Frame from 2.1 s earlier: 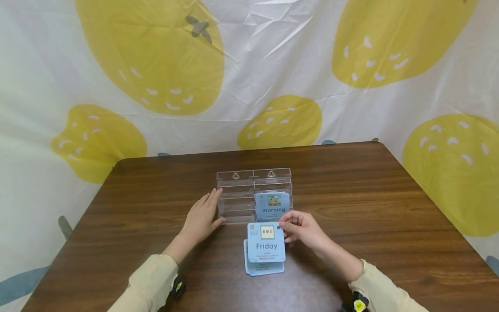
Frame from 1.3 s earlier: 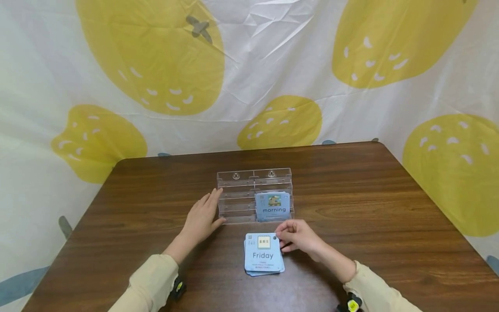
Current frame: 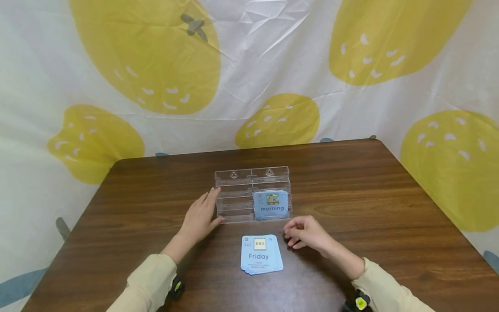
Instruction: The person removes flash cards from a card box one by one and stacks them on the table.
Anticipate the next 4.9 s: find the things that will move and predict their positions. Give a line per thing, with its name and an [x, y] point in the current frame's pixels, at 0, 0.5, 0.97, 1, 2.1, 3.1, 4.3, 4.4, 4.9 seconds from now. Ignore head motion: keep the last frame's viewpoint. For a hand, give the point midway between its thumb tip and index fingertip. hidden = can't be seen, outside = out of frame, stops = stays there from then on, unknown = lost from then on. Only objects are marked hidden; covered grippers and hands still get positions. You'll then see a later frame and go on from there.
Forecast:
blue "morning" flash card: [271, 205] [271, 205] [271, 205] [271, 205] [271, 205] [272, 205] [269, 202] [268, 205] [263, 217]
right hand: [285, 228] [289, 218] [290, 205] [290, 204] [288, 189] [287, 191] [288, 188] [287, 189] [281, 200]

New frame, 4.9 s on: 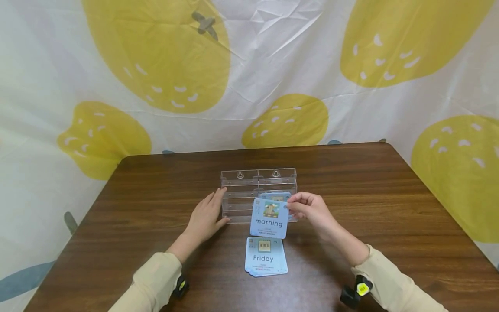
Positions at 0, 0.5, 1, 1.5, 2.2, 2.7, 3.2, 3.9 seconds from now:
blue "morning" flash card: [269, 218] [266, 231] [263, 245] [263, 254] stops
right hand: [287, 202] [283, 213] [279, 225] [279, 233] [284, 233] [295, 221] [297, 216] [298, 199]

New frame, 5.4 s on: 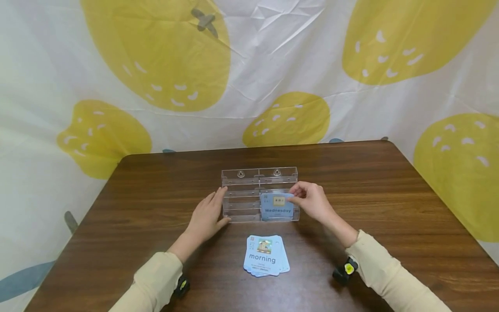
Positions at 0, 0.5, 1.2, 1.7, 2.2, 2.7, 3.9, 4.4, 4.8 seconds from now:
blue "Wednesday" flash card: [278, 207] [281, 200] [279, 190] [276, 204] [270, 225] [266, 239] [266, 253] stops
right hand: [289, 194] [295, 187] [298, 181] [294, 190] [285, 207] [280, 220] [277, 232] stops

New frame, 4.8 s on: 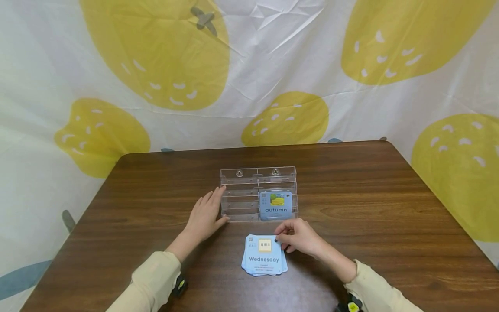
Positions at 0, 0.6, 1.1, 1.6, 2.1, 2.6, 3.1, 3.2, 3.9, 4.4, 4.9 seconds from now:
blue "autumn" flash card: [276, 206] [276, 206] [276, 206] [276, 206] [276, 206] [276, 206] [275, 206] [275, 207] [278, 202] [280, 197] [278, 191]
right hand: [277, 233] [291, 222] [291, 225] [293, 215] [293, 202] [294, 192] [287, 192] [286, 192] [291, 187] [293, 183] [292, 177]

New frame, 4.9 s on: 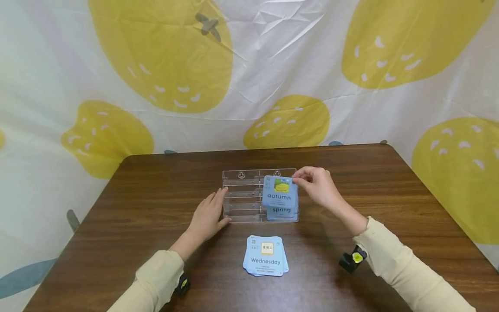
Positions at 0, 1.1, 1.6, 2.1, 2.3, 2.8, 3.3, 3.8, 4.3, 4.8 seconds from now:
blue "autumn" flash card: [279, 192] [272, 214] [271, 231] [265, 246] [265, 251] [265, 253] [266, 255] [263, 258] stops
right hand: [293, 178] [286, 197] [284, 211] [278, 225] [277, 229] [277, 232] [277, 233] [285, 230] [290, 217] [295, 203]

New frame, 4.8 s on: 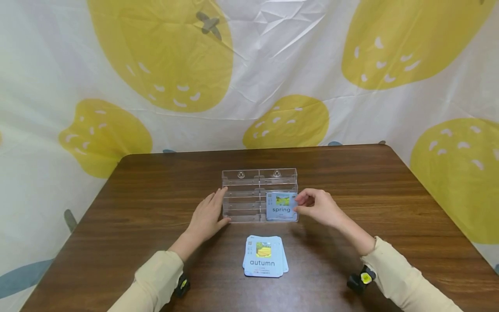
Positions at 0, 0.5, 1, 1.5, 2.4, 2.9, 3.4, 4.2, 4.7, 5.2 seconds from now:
blue "spring" flash card: [281, 206] [281, 206] [281, 207] [282, 204] [279, 205] [276, 221] [270, 240] [265, 255] [265, 256] hidden
right hand: [295, 203] [294, 194] [291, 194] [292, 191] [292, 192] [289, 205] [283, 221] [277, 235] [276, 237] unknown

